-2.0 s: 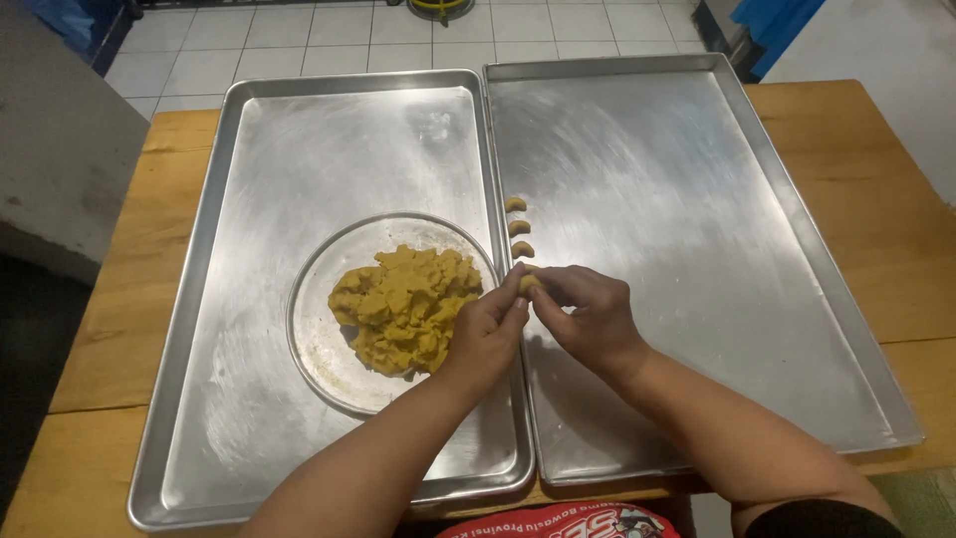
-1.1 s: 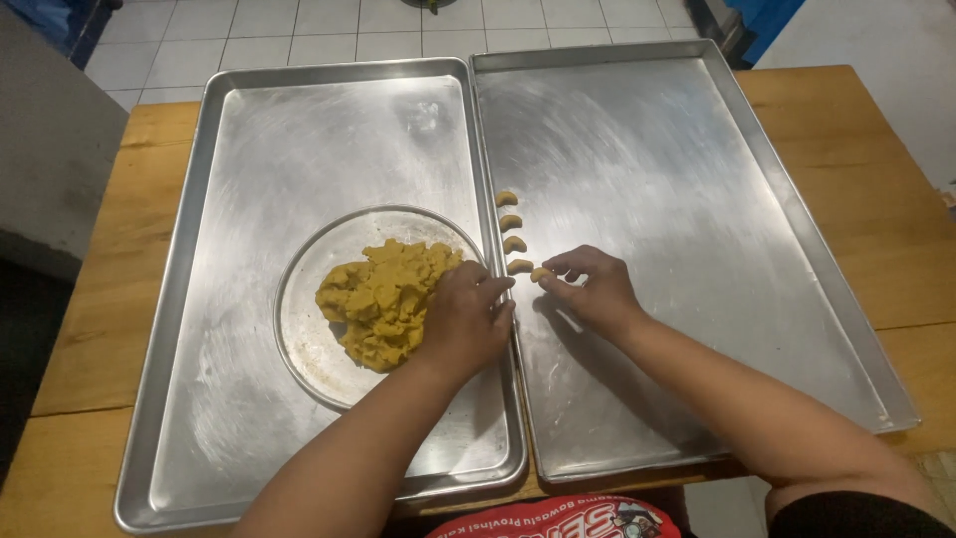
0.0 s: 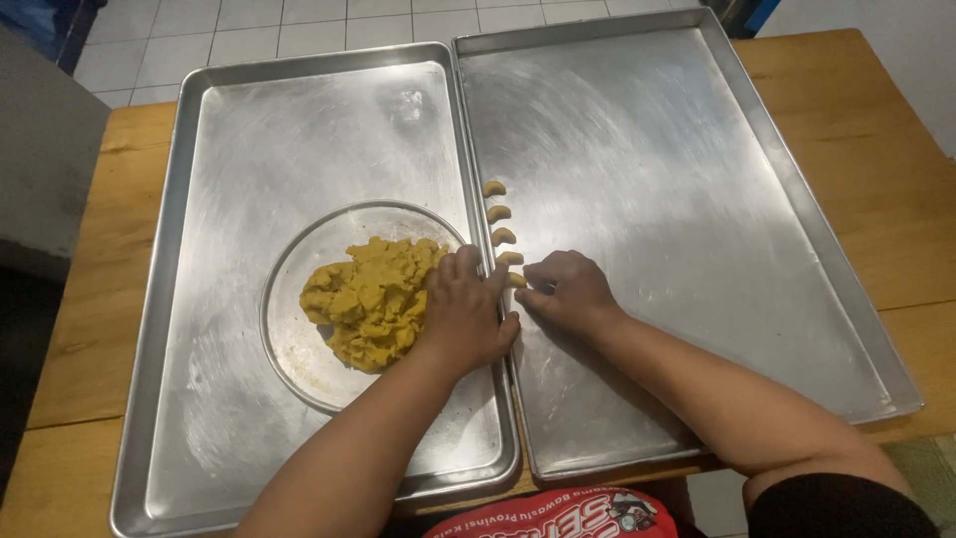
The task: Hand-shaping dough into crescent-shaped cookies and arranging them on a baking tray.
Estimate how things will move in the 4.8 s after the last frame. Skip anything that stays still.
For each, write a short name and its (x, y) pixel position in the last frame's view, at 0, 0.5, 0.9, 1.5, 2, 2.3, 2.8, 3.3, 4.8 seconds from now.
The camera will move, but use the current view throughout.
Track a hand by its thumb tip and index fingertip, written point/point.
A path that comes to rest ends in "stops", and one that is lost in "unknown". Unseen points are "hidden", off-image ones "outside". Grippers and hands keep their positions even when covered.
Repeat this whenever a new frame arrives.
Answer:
small yellow dough piece: hidden hidden hidden hidden hidden hidden hidden (443, 257) (408, 327)
left hand: (515, 319)/(504, 270) (512, 321)/(505, 282) (529, 335)/(512, 302) (543, 342)/(507, 298) (482, 323)/(476, 276) (383, 283)/(386, 239) (391, 278)/(384, 242) (395, 280)/(388, 244) (339, 279)/(429, 249)
right hand: (524, 287)/(526, 280) (521, 280)/(522, 278) (532, 285)/(531, 272) (526, 283)/(524, 278) (523, 279)/(524, 261) (458, 282)/(444, 271) (435, 278)/(428, 264) (446, 282)/(432, 253) (413, 329)/(411, 323)

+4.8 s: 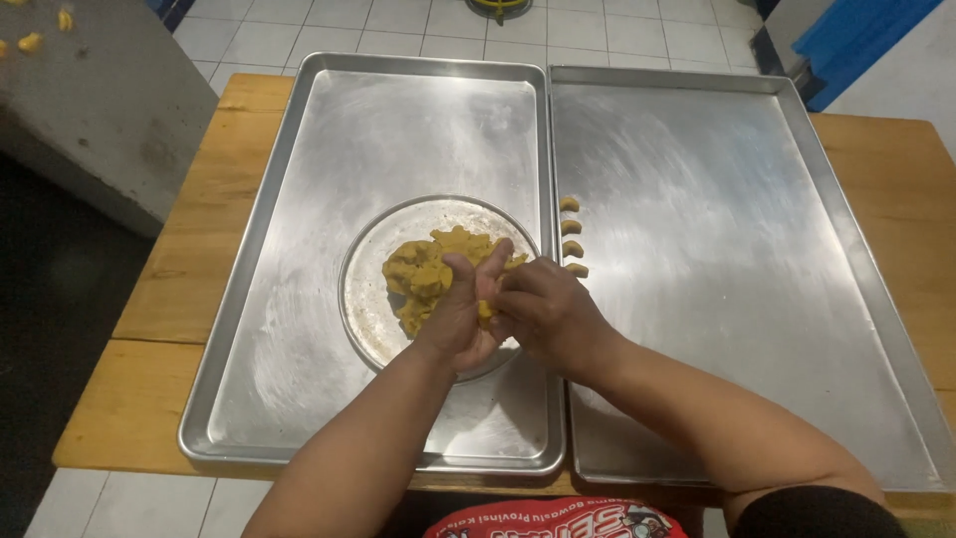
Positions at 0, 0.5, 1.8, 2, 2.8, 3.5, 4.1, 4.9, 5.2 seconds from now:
small yellow dough piece: (485, 309) hidden (484, 309) (486, 312) (498, 327) (481, 317) (474, 301) hidden hidden
left hand: (441, 251)/(509, 245) (455, 239)/(473, 220) (398, 253)/(492, 227) (411, 245)/(497, 218) (413, 249)/(528, 265) (423, 249)/(524, 260) (444, 243)/(489, 246) (433, 297)/(496, 245) (446, 242)/(572, 220)
right hand: (491, 311)/(490, 305) (504, 284)/(499, 290) (497, 254)/(479, 210) (434, 418)/(389, 291) (479, 288)/(489, 192) (484, 320)/(474, 308) (478, 281)/(468, 277) (475, 337)/(446, 233) (489, 281)/(512, 188)

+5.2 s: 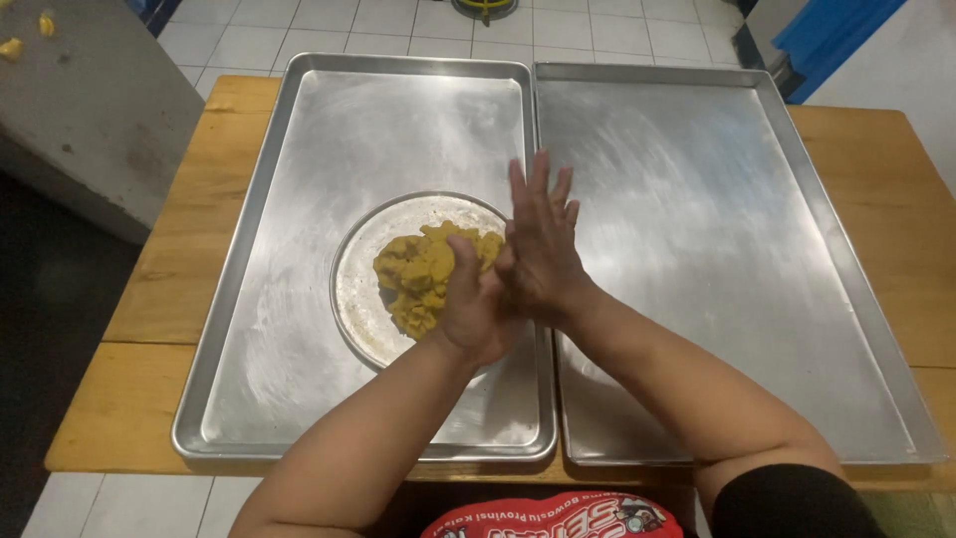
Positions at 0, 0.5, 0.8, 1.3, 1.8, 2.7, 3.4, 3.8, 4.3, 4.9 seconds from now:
left hand: (432, 231)/(555, 208) (484, 294)/(582, 257) (490, 239)/(632, 253) (488, 275)/(589, 254) (472, 234)/(614, 256) (464, 278)/(555, 250) (450, 224)/(566, 233) (448, 238)/(574, 232) (469, 339)/(505, 238) (463, 253)/(557, 235)
right hand: (475, 269)/(496, 178) (520, 333)/(547, 203) (528, 336)/(549, 216) (516, 328)/(538, 214) (500, 343)/(524, 220) (493, 318)/(520, 204) (519, 315)/(518, 215) (476, 363)/(473, 252) (496, 379)/(495, 255) (496, 360)/(503, 251)

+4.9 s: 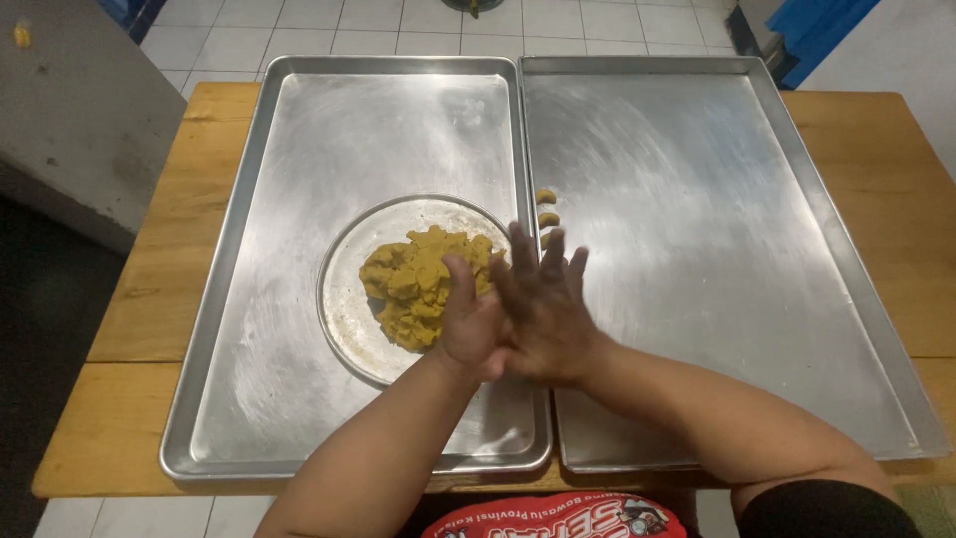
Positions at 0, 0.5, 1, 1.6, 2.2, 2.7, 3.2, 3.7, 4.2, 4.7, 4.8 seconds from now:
left hand: (445, 261)/(541, 239) (441, 250)/(554, 241) (428, 279)/(547, 219) (452, 262)/(576, 246) (446, 383)/(446, 260) (428, 237)/(548, 232) (455, 295)/(547, 242) (444, 293)/(540, 243) (449, 259)/(564, 245) (440, 264)/(565, 232) (439, 266)/(564, 234)
right hand: (482, 370)/(485, 258) (487, 358)/(496, 247) (487, 344)/(505, 229) (483, 337)/(506, 210) (472, 339)/(488, 216) (493, 311)/(497, 214) (492, 323)/(511, 203) (484, 329)/(504, 204) (478, 344)/(503, 220) (465, 387)/(492, 239) (461, 411)/(478, 262)

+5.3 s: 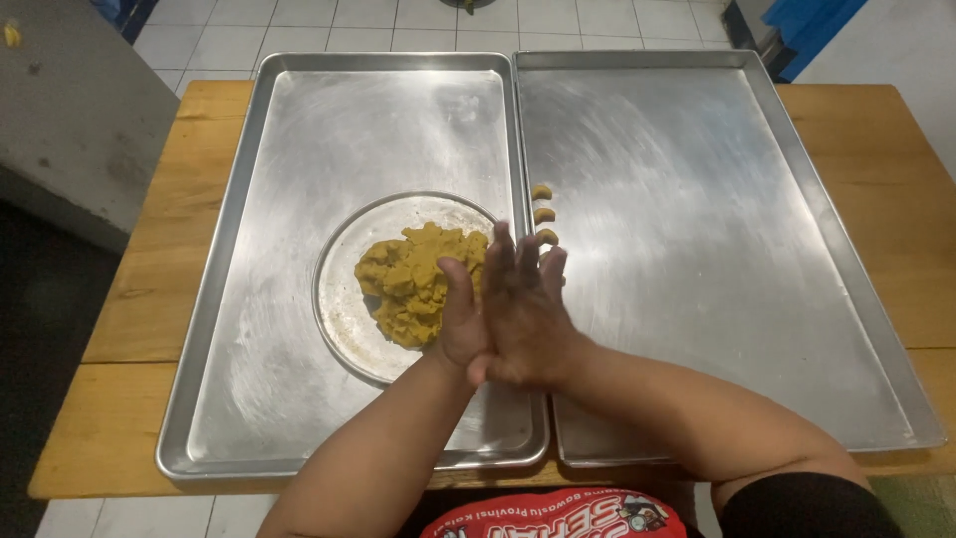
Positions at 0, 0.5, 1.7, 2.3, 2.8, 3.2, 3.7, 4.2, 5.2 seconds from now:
small yellow dough piece: hidden hidden hidden (502, 302) (519, 298) (549, 277) (550, 280) (558, 292) (573, 190)
left hand: (424, 257)/(565, 233) (429, 255)/(557, 228) (430, 260)/(519, 225) (428, 253)/(538, 239) (478, 250)/(532, 235) (547, 287)/(547, 244) (550, 294)/(555, 253) (555, 325)/(540, 261) (547, 208)/(548, 184)
right hand: (469, 385)/(491, 244) (480, 334)/(512, 213) (473, 304)/(517, 200) (513, 305)/(508, 267) (520, 310)/(513, 288) (554, 286)/(543, 267) (556, 290)/(547, 270) (564, 297)/(560, 276) (577, 197)/(578, 184)

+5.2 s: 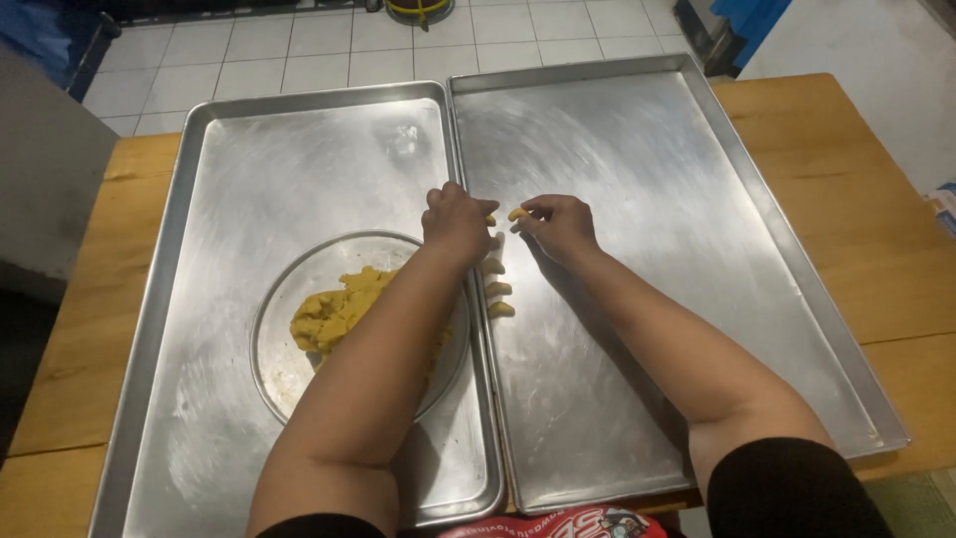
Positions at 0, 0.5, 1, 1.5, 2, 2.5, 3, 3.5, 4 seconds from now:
small yellow dough lump: hidden hidden hidden hidden hidden hidden hidden (416, 298) (400, 347)
left hand: (491, 235)/(491, 210) (502, 216)/(499, 213) (502, 218)/(498, 222) (496, 222)/(495, 221) (440, 262)/(457, 215) (351, 327)/(357, 286) (352, 321)/(354, 285) (356, 325)/(355, 288) (366, 296)/(421, 293)
right hand: (521, 220)/(521, 207) (518, 221)/(516, 210) (528, 226)/(526, 215) (525, 226)/(525, 217) (536, 222)/(530, 207) (426, 309)/(407, 284) (401, 324)/(383, 309) (409, 311)/(398, 289) (399, 374)/(396, 344)

